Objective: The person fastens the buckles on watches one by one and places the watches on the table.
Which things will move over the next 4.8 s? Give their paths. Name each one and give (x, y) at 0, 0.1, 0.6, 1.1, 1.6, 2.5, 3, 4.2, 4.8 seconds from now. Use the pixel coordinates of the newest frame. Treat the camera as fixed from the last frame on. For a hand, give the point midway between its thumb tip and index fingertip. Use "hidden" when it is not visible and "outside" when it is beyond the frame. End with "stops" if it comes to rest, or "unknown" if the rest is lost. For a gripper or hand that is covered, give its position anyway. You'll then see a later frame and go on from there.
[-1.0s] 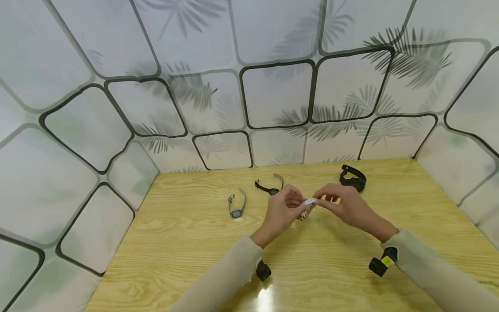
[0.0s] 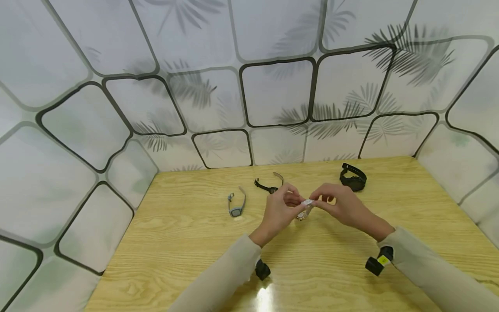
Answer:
white watch with round metallic face: (304, 210) (304, 211) (305, 211) (306, 210) (306, 211) (305, 211) (306, 212) (310, 204) (313, 202)

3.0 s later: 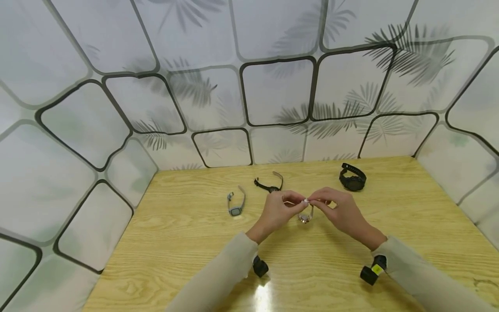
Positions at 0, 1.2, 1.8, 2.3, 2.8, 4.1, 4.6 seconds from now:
white watch with round metallic face: (306, 211) (309, 203) (313, 201) (314, 202) (317, 204) stops
left hand: (307, 202) (307, 194) (312, 202) (314, 202) (317, 204) stops
right hand: (310, 201) (311, 202) (316, 201) (317, 202) (319, 203) stops

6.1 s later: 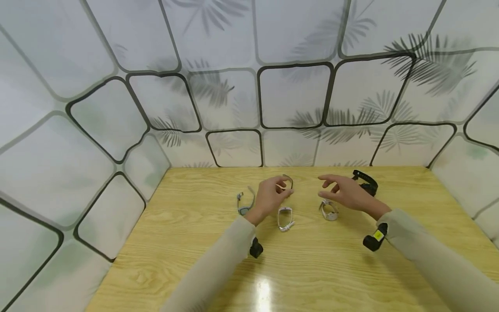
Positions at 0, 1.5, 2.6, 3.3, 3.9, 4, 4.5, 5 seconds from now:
slim black watch: (290, 182) (281, 189) (283, 188) (284, 189) (288, 188) (289, 187) stops
left hand: (291, 185) (277, 186) (280, 190) stops
right hand: (317, 185) (287, 185) (287, 187) (288, 186) (291, 184) (292, 183) (292, 183) (295, 176)

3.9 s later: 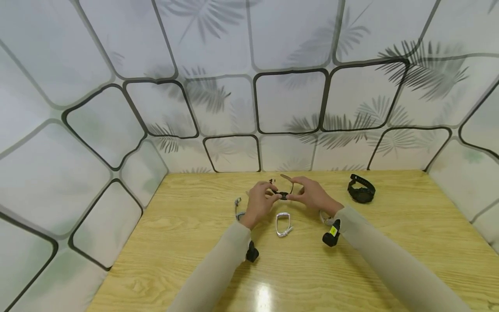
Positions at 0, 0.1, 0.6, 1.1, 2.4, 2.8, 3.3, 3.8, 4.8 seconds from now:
slim black watch: (283, 194) (284, 194) (285, 194) (287, 194) (287, 199) (287, 201) (288, 205) (288, 205) (288, 197)
left hand: (279, 193) (280, 193) (281, 192) (282, 194) (279, 191) (278, 193) (278, 190) (277, 189) (278, 180)

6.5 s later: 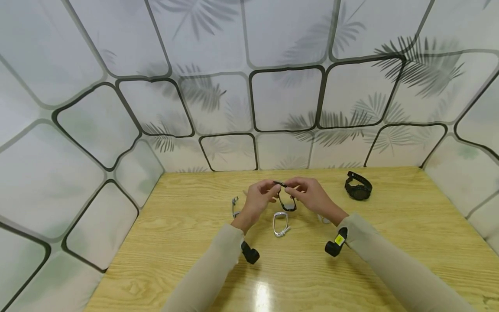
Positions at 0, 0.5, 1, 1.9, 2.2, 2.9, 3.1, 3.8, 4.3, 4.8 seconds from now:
slim black watch: (286, 198) (285, 196) (284, 196) (283, 197) (284, 197) (280, 194) stops

